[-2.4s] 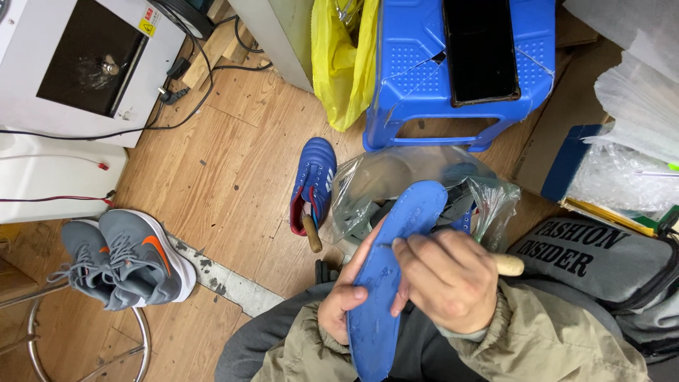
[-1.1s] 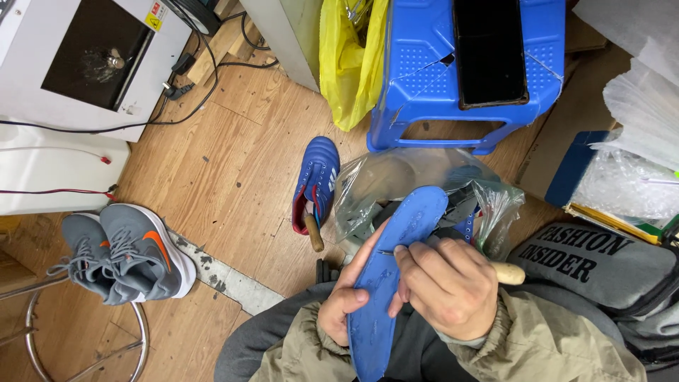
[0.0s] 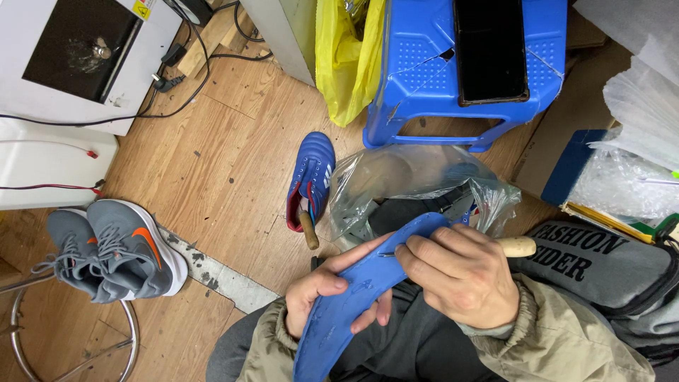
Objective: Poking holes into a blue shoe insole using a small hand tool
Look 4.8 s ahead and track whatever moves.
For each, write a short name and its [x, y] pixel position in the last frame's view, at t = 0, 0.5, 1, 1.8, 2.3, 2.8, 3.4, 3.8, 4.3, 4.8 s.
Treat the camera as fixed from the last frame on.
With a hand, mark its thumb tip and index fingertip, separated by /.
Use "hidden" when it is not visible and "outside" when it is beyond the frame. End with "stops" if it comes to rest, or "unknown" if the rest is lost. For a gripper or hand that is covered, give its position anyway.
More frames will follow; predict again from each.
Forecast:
blue shoe insole: [358, 286] [357, 288] [359, 287] [362, 287] [363, 284] [372, 281] [377, 280] stops
awl with pale wooden handle: [511, 247] [512, 243] [509, 239] [510, 236] [513, 245] [508, 261] [505, 271] [504, 265] [501, 273] [501, 266]
left hand: [339, 285]/[394, 240] [340, 282]/[395, 241] [341, 281]/[396, 239] [345, 283]/[397, 238] [346, 285]/[397, 235] [354, 292]/[396, 226] [358, 300]/[394, 225] [358, 299]/[393, 224] stops
right hand: [420, 261]/[399, 249] [423, 260]/[400, 249] [425, 258]/[402, 249] [427, 258]/[406, 251] [428, 255]/[406, 243] [420, 265]/[400, 248] [400, 270]/[396, 251] [400, 268]/[397, 249] [396, 268]/[395, 249] [391, 269]/[395, 248]

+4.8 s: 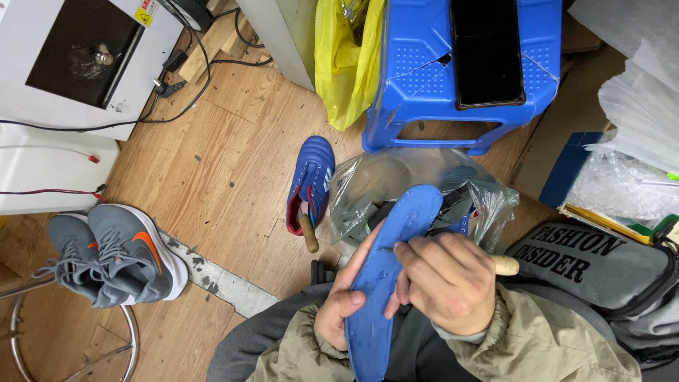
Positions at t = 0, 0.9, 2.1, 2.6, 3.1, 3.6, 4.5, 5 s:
right hand: [393, 270]/[396, 249] [379, 274]/[390, 252] [378, 271]/[388, 251] [376, 276]/[387, 252] [374, 269]/[391, 245] [380, 273]/[385, 254] [383, 271]/[388, 251] [374, 273]/[388, 248]

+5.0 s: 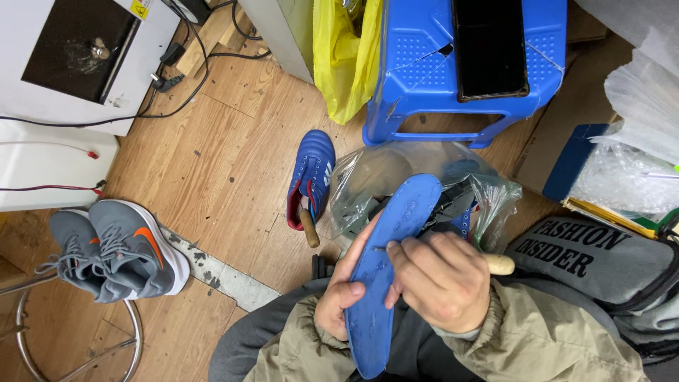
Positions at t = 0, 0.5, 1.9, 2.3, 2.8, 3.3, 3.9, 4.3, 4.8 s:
awl with pale wooden handle: [495, 264] [502, 255] [496, 254] [496, 260] [498, 250] [491, 264] [488, 263] [498, 252] [493, 262]

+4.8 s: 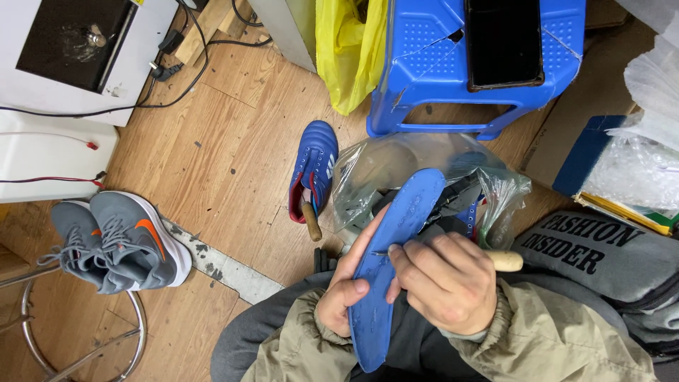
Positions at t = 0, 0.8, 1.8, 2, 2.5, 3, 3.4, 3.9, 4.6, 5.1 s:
blue shoe insole: [379, 267] [379, 265] [382, 268] [383, 267] [384, 267] [381, 266] [365, 273] [356, 274] stops
awl with pale wooden handle: [502, 260] [500, 260] [512, 255] [511, 256] [513, 253] [531, 235] [531, 228] [528, 235] [517, 249] [523, 246]
left hand: [364, 288]/[392, 210] [364, 287]/[391, 208] [367, 286]/[397, 209] [367, 283]/[395, 209] [368, 286]/[396, 210] [369, 285]/[400, 209] [350, 281]/[399, 221] [342, 275]/[397, 224] [338, 272]/[393, 220] [342, 279]/[393, 220]
right hand: [388, 265]/[393, 247] [393, 255]/[392, 242] [399, 250]/[403, 233] [411, 240]/[407, 227] [417, 242]/[409, 226] [428, 230]/[416, 217] [435, 236]/[414, 223] [432, 245]/[412, 228] [415, 248]/[403, 234] [418, 240]/[407, 224]

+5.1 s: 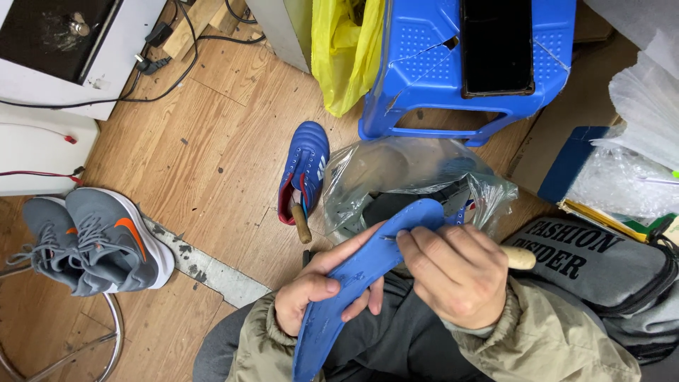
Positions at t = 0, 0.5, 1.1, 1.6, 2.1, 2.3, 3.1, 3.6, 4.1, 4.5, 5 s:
blue shoe insole: [351, 279] [356, 277] [366, 275] [368, 270] [370, 269] [366, 269] [355, 264] stops
awl with pale wooden handle: [515, 257] [518, 254] [505, 264] [497, 262] [491, 273] [498, 262] [478, 249] [469, 255] [474, 250] [479, 245] [478, 253]
left hand: [334, 286]/[386, 227] [339, 290]/[388, 224] [347, 290]/[385, 217] [349, 294]/[381, 217] [350, 294]/[384, 215] [345, 292]/[375, 210] [336, 288]/[369, 197] [334, 286]/[367, 201] [337, 285]/[369, 201] stops
right hand: [411, 248]/[401, 232] [416, 242]/[404, 228] [387, 262]/[389, 241] [376, 268]/[382, 246] [377, 270]/[380, 253] [374, 268]/[379, 244] [376, 263]/[365, 244] [370, 267]/[357, 250] [376, 264]/[361, 245] [377, 267]/[363, 249] [379, 268]/[363, 248]

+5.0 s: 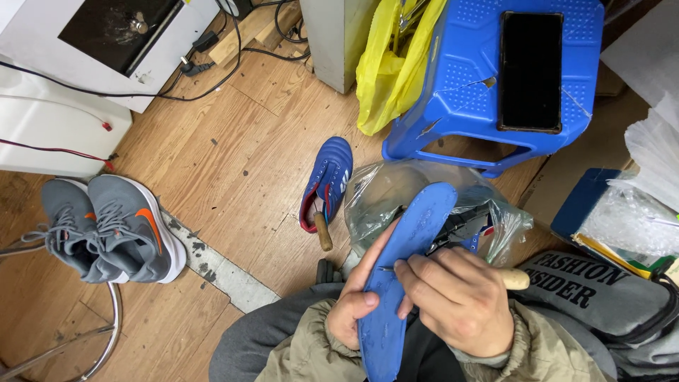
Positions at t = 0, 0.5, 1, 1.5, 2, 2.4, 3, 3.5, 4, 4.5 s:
awl with pale wooden handle: [510, 279] [510, 272] [505, 276] [502, 284] [500, 284] [500, 283] [500, 288] [502, 284] [503, 279] [502, 278]
right hand: [410, 285]/[399, 264] [399, 278]/[399, 259] [399, 283]/[396, 264] [397, 286]/[393, 269] [400, 283]/[395, 265] [403, 285]/[396, 272] [402, 282]/[393, 267] [408, 282]/[396, 264] stops

